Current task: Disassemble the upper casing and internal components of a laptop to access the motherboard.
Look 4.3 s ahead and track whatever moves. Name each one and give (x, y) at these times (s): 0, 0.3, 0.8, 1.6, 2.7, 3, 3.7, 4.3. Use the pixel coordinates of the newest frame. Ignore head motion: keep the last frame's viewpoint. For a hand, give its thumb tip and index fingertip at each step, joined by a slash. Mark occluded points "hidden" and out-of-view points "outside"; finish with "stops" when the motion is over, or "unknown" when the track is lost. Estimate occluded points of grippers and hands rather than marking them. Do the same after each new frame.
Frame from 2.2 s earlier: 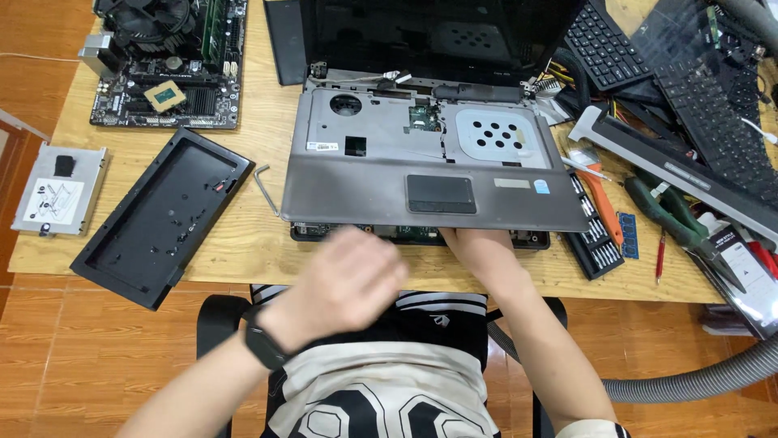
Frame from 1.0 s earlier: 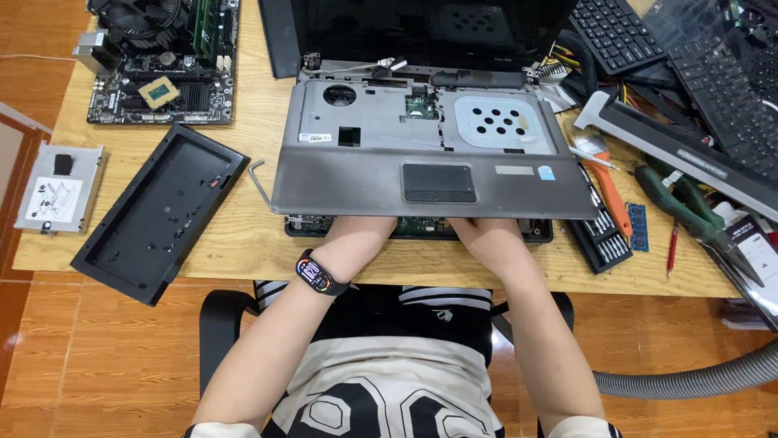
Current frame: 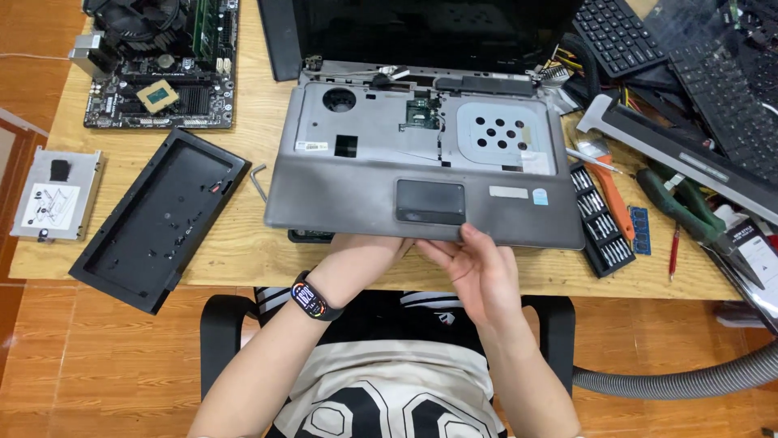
gray laptop upper casing with touchpad: (423, 163) (425, 161) (427, 162) (425, 163) (424, 177) (414, 191) (428, 185) (444, 124)
gray display cable with connector: (359, 75) (359, 75) (359, 75) (262, 24) (297, 26) stops
left hand: (415, 226)/(414, 207) (412, 234)/(413, 221) (315, 100)/(325, 88) (293, 49)/(284, 50) (267, 48)/(286, 82) (291, 93)/(291, 95) (281, 85)/(292, 80) (316, 120)/(320, 85)
right hand: (470, 226)/(448, 217) (472, 225)/(450, 214) (465, 222)/(448, 210) (458, 231)/(443, 219) (466, 253)/(455, 233) (457, 266)/(443, 248) (483, 255)/(471, 229) (556, 153)/(504, 162)

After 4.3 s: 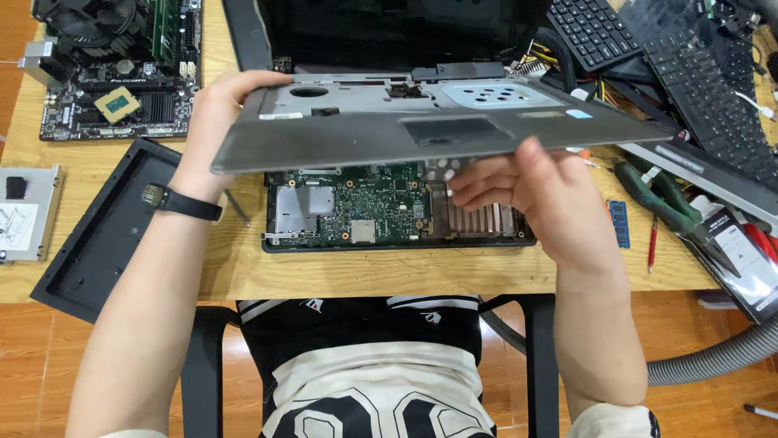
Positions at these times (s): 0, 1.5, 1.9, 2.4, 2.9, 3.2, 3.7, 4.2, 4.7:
gray laptop upper casing with touchpad: (413, 117) (396, 167) (389, 169) (387, 168) (392, 175) stops
black laptop speaker bar: (458, 72) (458, 72) (431, 90) (435, 90) (433, 92) (430, 97) (433, 96) stops
left hand: (285, 116)/(286, 79) (251, 118)/(289, 90) (292, 120)/(280, 93) (287, 112)/(274, 83) (392, 117)/(399, 85) (395, 122)/(400, 98) (395, 120)/(394, 89) (399, 120)/(401, 92) (415, 99)/(416, 77)
right hand: (524, 144)/(475, 153) (479, 115)/(478, 92) (451, 109)/(453, 84) (457, 107)/(461, 81) (435, 114)/(431, 76) (415, 115)/(417, 89) stops

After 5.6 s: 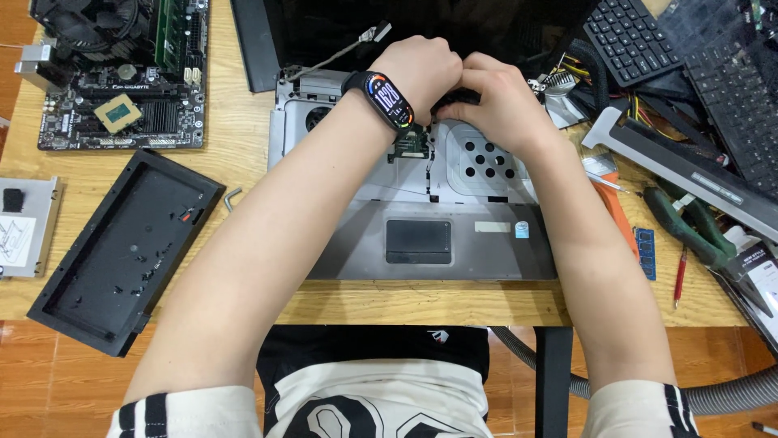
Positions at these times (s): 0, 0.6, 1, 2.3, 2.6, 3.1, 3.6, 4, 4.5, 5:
black laptop speaker bar: (466, 97) (462, 96) (465, 98) (468, 101) (461, 98) (458, 101) (463, 99) (439, 108) (434, 111) (432, 109)
left hand: (422, 116)/(435, 89) (421, 114)/(433, 87) (423, 116)/(433, 90) (418, 115)/(428, 79) (416, 110)/(413, 98) (415, 115)/(428, 90) (418, 116)/(409, 113) stops
right hand: (441, 116)/(443, 88) (439, 116)/(442, 87) (441, 117)/(444, 90) (450, 115)/(452, 91) (460, 111)/(461, 87) (460, 104)/(459, 85) (461, 108)/(458, 85) (426, 128)/(424, 90) (430, 131)/(436, 105) (424, 127)/(425, 104)

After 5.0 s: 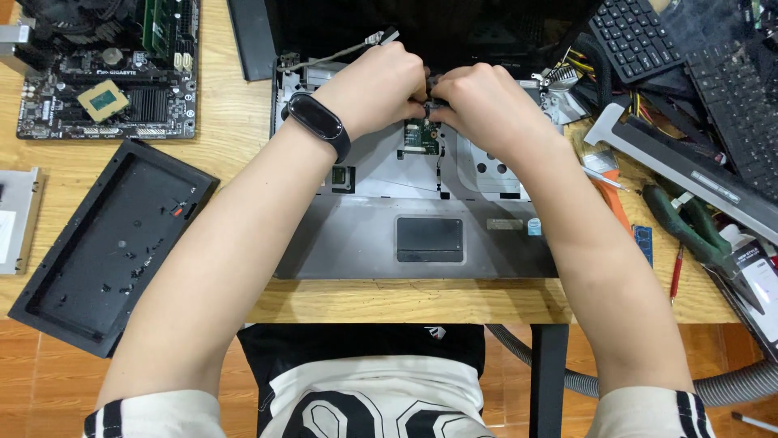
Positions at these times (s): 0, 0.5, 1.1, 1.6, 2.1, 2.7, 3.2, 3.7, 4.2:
black laptop speaker bar: (442, 102) (442, 106) (443, 111) (444, 111) (444, 113) (488, 89) (479, 96) (458, 93) (566, 61)
left hand: (423, 113)/(419, 102) (423, 119)/(412, 104) (420, 115)/(411, 104) (422, 111)/(414, 102) (422, 106)/(415, 102) (418, 91)/(414, 92) (421, 97)/(413, 98) stops
right hand: (434, 120)/(436, 96) (435, 121)/(435, 104) (436, 117)/(441, 104) (435, 116)/(438, 102) (437, 115)/(442, 104) (509, 96)/(528, 43) (488, 102)/(496, 85) (463, 103)/(468, 86) (569, 78)/(570, 62)

